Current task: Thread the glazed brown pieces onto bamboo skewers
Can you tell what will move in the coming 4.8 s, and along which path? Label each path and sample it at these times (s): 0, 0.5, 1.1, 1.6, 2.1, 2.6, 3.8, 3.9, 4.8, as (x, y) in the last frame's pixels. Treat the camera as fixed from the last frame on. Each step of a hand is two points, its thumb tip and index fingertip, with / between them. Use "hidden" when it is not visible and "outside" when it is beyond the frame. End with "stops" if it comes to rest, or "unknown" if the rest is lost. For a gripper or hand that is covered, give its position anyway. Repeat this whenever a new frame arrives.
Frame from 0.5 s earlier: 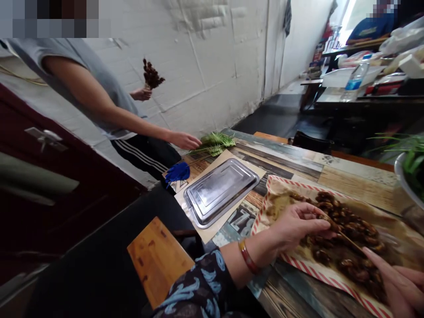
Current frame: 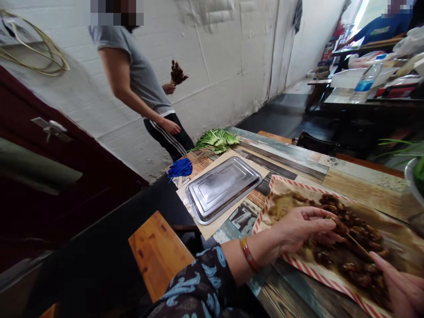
bamboo skewer: hidden (358, 244) (353, 238) (349, 237) (360, 240) (358, 243) (354, 242) (355, 243) (351, 249)
glazed brown piece: (339, 226) (342, 223) (338, 219) (333, 217) (343, 220) (340, 221) (345, 224) (347, 223) (337, 226)
left hand: (339, 228)/(337, 221) (343, 224)/(339, 222) (341, 218)/(336, 212) (334, 214)/(330, 211) (345, 222)/(343, 217) (347, 225)/(349, 221) (346, 225)/(344, 218) (346, 226)/(345, 218) (345, 224)/(344, 224)

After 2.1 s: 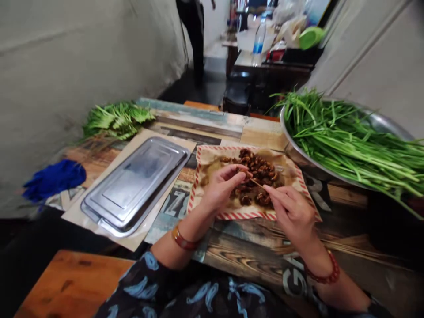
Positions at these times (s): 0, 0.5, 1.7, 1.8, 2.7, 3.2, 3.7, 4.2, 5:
bamboo skewer: (260, 185) (259, 187) (257, 188) (257, 188) (258, 192) (258, 191) (260, 192) (264, 191) (275, 184)
glazed brown piece: (247, 175) (245, 177) (248, 178) (249, 177) (243, 183) (249, 179) (255, 185) (259, 185) (267, 183)
left hand: (247, 177)/(248, 172) (249, 179)/(251, 174) (248, 179)/(248, 173) (248, 180)/(248, 173) (245, 180)/(248, 178) (246, 178)/(249, 173) (254, 182)/(256, 180) (257, 185)/(259, 178) (234, 167)/(234, 162)
right hand: (274, 199)/(263, 188) (273, 200)/(261, 189) (268, 200)/(257, 190) (268, 199)/(257, 190) (268, 207)/(263, 198) (268, 197)/(260, 195) (266, 197)/(259, 197) (268, 194)/(265, 197) (283, 188)/(280, 188)

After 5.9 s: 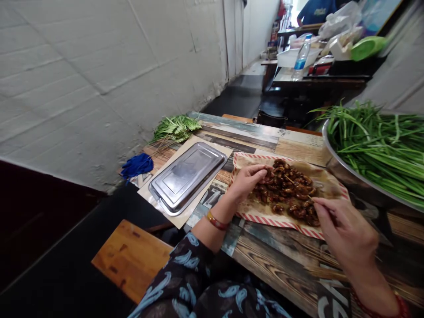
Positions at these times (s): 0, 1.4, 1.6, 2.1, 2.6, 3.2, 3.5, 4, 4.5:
bamboo skewer: (307, 196) (304, 192) (303, 192) (302, 192) (302, 193) (305, 191) (298, 194) stops
glazed brown piece: (297, 192) (296, 187) (295, 187) (294, 187) (295, 188) (297, 185) (293, 188) stops
glazed brown piece: (266, 171) (275, 169) (276, 170) (275, 170) (279, 174) (284, 176) (281, 179) (278, 177) (280, 175)
left hand: (269, 172)/(274, 170) (275, 171)/(275, 167) (275, 172)/(275, 168) (276, 172)/(275, 168) (281, 177)/(281, 173) (290, 185)/(288, 173) (292, 186)/(294, 183) (289, 184)/(291, 183) (290, 188)/(291, 176)
right hand: (315, 206)/(312, 201) (315, 207)/(308, 194) (315, 207)/(307, 194) (314, 206)/(305, 194) (314, 205)/(306, 194) (316, 200)/(308, 196) (306, 201)/(298, 200) (303, 203)/(298, 203) (306, 203)/(301, 203)

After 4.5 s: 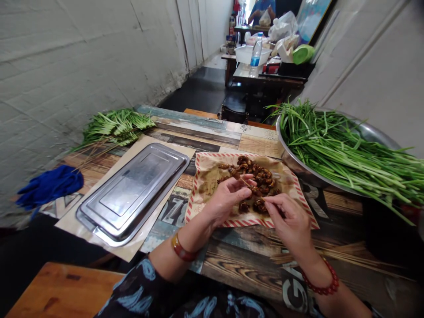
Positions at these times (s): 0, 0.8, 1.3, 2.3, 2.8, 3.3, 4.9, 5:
bamboo skewer: (261, 197) (260, 196) (261, 197) (261, 195) (261, 202) (271, 192) (268, 194) (265, 193)
glazed brown piece: (254, 189) (255, 192) (255, 193) (255, 188) (257, 195) (263, 190) (261, 191) (258, 188)
glazed brown piece: (242, 179) (238, 177) (238, 176) (246, 179) (246, 185) (251, 187) (249, 185) (247, 181)
left hand: (252, 192)/(253, 178) (237, 176)/(239, 170) (240, 179)/(242, 173) (252, 190)/(249, 169) (257, 198)/(254, 173) (237, 175)/(233, 160) (231, 178)/(234, 173) (231, 176)/(233, 171)
right hand: (268, 203)/(264, 204) (270, 204)/(264, 203) (269, 203)/(264, 203) (268, 201)/(263, 201) (264, 205)/(266, 205) (279, 197)/(280, 193) (275, 201)/(274, 199) (274, 201)/(272, 199)

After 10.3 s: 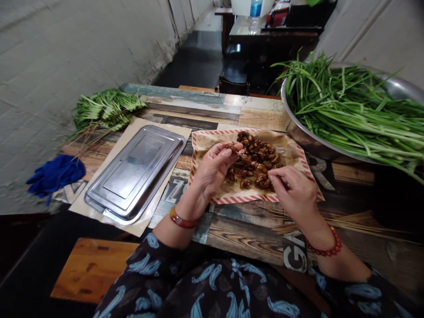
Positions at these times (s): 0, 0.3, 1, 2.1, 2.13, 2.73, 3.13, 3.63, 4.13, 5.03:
bamboo skewer: (264, 170) (262, 171) (263, 169) (251, 171) (251, 171) (251, 172) (250, 172) (250, 172) (249, 174) (247, 177)
glazed brown piece: (260, 168) (258, 168) (258, 164) (243, 158) (243, 158) (247, 166) (246, 167) (246, 168) (245, 169) (244, 171)
glazed brown piece: (248, 160) (246, 160) (248, 154) (230, 146) (231, 146) (229, 148) (229, 152) (237, 158) stops
glazed brown piece: (230, 147) (229, 147) (238, 143) (220, 135) (221, 136) (218, 136) (216, 138) (216, 141) (214, 145) (215, 144)
left hand: (234, 151)/(231, 147) (235, 154)/(234, 148) (246, 161)/(244, 152) (241, 159)/(239, 143) (242, 159)/(239, 144) (223, 145)/(224, 136) (226, 151)/(223, 138) (210, 141)/(209, 130) (213, 146)/(214, 138) (213, 146)/(213, 140)
right hand: (274, 176)/(268, 178) (271, 176)/(268, 179) (267, 174)/(267, 173) (258, 180)/(255, 182) (259, 180)/(256, 182) (258, 182)/(256, 180) (257, 184)/(255, 182) (258, 184)/(256, 185) (257, 185)/(254, 185) (254, 187)/(252, 187)

